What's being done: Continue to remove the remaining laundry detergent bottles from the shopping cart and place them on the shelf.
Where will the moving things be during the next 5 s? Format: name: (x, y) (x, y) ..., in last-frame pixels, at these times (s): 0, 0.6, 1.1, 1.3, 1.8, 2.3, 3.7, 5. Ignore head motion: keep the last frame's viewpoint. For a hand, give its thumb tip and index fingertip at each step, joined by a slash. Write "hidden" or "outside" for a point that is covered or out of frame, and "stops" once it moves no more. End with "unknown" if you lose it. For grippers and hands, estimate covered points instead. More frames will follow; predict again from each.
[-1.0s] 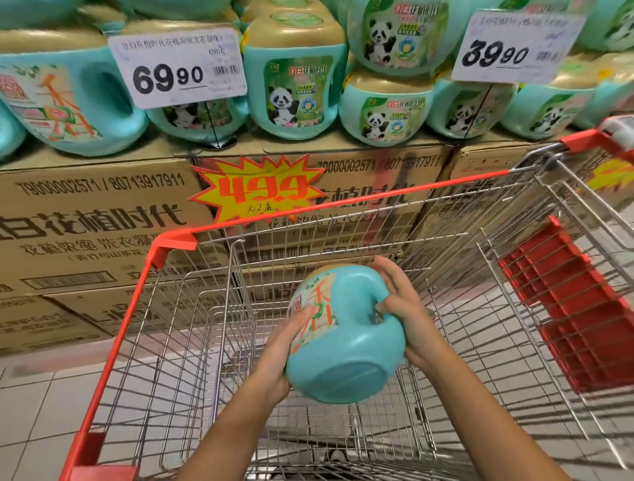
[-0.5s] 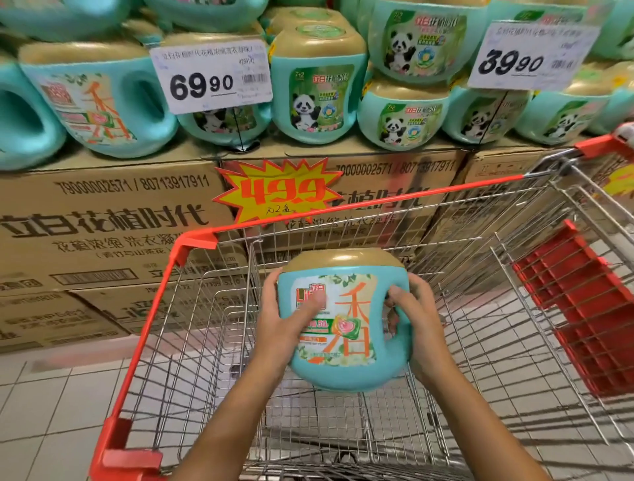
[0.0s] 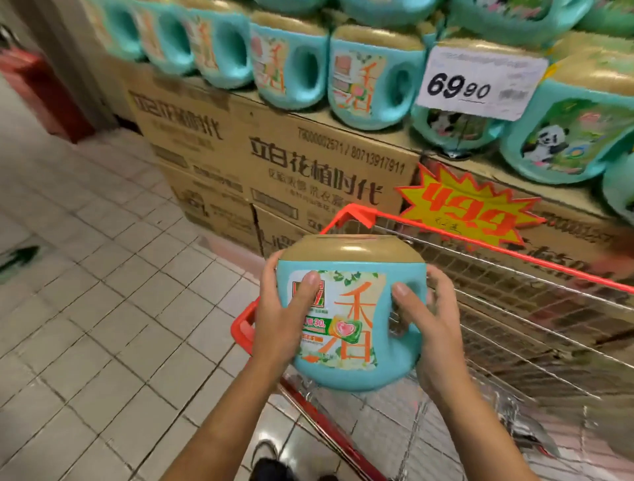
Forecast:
turquoise detergent bottle with gold lid: (351, 312) (66, 243) (21, 102) (25, 38) outside outside outside outside
left hand: (306, 278)/(289, 252) outside outside outside outside outside outside outside
right hand: (381, 294)/(399, 264) (94, 215)/(144, 185) (31, 75)/(93, 65) (37, 19)/(88, 6) outside outside outside outside

